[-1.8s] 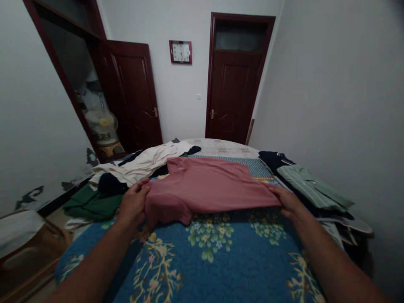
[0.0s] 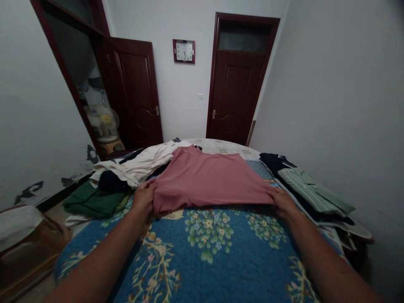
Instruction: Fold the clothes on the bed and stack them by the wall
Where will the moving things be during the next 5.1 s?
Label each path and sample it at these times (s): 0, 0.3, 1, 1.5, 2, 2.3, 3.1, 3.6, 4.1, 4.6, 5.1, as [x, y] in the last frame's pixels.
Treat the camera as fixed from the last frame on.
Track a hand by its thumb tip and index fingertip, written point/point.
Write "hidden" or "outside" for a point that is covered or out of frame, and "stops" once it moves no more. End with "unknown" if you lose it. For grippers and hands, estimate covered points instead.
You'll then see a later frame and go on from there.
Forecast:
pink T-shirt: [207, 180] [209, 189] [213, 199] [211, 198] [215, 200] [215, 198] [214, 197] [215, 195] [216, 197] [217, 200] [217, 201]
left hand: [160, 184]/[157, 180] [152, 198]/[148, 191] [162, 222]/[160, 205] [166, 248]/[165, 233] [160, 255]/[163, 248] [172, 264]/[182, 249] [192, 237]/[188, 243] [195, 260]/[197, 264] [200, 270]/[204, 274] [165, 206]/[157, 205] [157, 207]/[148, 213]
right hand: [264, 192]/[266, 189] [280, 204]/[279, 199] [288, 215]/[285, 211] [292, 219]/[289, 218] [298, 221]/[299, 223] [297, 221]/[300, 223] [299, 222]/[300, 223] [302, 220]/[303, 222] [301, 224]/[305, 226] [302, 227]/[306, 230] [302, 227]/[305, 230]

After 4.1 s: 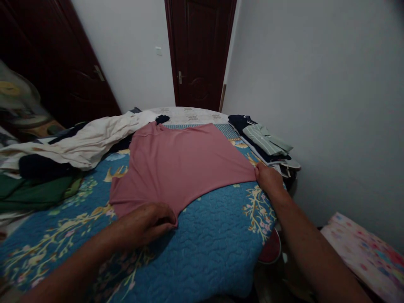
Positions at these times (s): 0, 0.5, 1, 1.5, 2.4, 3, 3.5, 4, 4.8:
left hand: [170, 221]/[175, 223] [128, 181]/[120, 182] [118, 184]/[110, 192] [121, 189]/[118, 193] [122, 186]/[118, 188] [112, 193]/[108, 190] [147, 227]/[144, 211] [141, 252]/[138, 256] [160, 170]/[158, 160]
right hand: [255, 168]/[258, 169] [256, 170]/[258, 172] [256, 170]/[258, 172] [256, 169]/[258, 172] [256, 169]/[259, 171] [257, 169]/[258, 171] [252, 171]/[254, 170] [256, 171]/[258, 172] [179, 165]/[183, 154]

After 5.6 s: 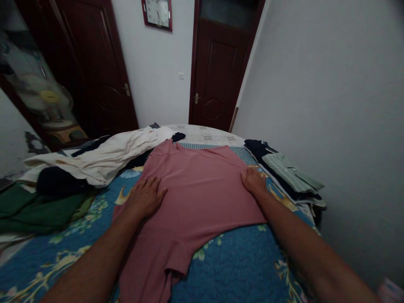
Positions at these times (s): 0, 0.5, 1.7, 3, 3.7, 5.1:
left hand: [165, 188]/[160, 179] [166, 187]/[161, 177] [164, 189]/[159, 178] [167, 187]/[159, 177] [186, 173]/[181, 166] [187, 200]/[185, 186]
right hand: [243, 172]/[247, 169] [194, 178]/[194, 169] [222, 148]/[225, 145] [237, 176]/[240, 171] [239, 177]/[240, 172] [206, 199]/[205, 185]

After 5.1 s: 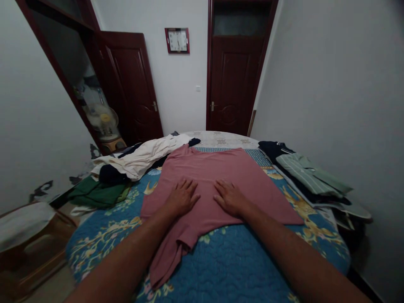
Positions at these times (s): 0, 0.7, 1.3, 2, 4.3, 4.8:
pink T-shirt: [211, 185] [212, 185] [207, 186] [208, 184] [213, 190] [212, 171]
left hand: [199, 194]/[198, 183] [198, 206]/[203, 195] [192, 197]/[192, 185] [191, 195]/[189, 184] [150, 218]/[153, 221] [168, 173]/[166, 175]
right hand: [215, 195]/[215, 183] [236, 182]/[238, 176] [208, 191]/[205, 181] [220, 180]/[220, 173] [295, 213]/[289, 208] unknown

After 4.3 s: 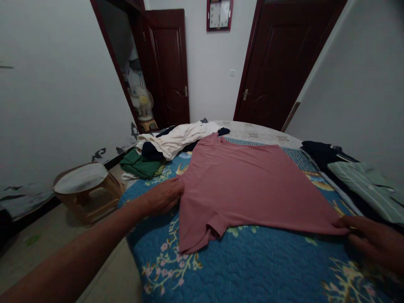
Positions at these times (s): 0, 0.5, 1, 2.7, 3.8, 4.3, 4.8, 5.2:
pink T-shirt: [243, 183] [244, 164] [243, 165] [244, 177] [246, 179] [244, 179] [246, 181] [243, 179]
left hand: [182, 196]/[184, 199] [199, 157]/[196, 159] [194, 163]/[191, 157] [200, 160]/[202, 162] [198, 165]/[200, 159] [194, 165]/[199, 161] [215, 180]/[212, 167] [208, 183]/[203, 171]

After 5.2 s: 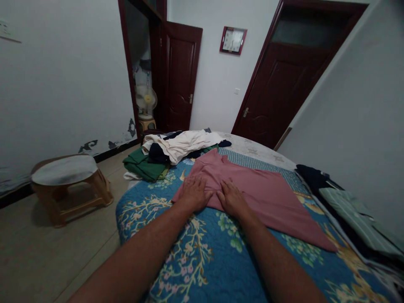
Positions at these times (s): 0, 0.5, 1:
left hand: [213, 192]/[207, 179] [208, 190]/[202, 178] [208, 185]/[205, 174]
right hand: [218, 192]/[220, 182] [246, 198]/[249, 189] [300, 210]/[301, 205]

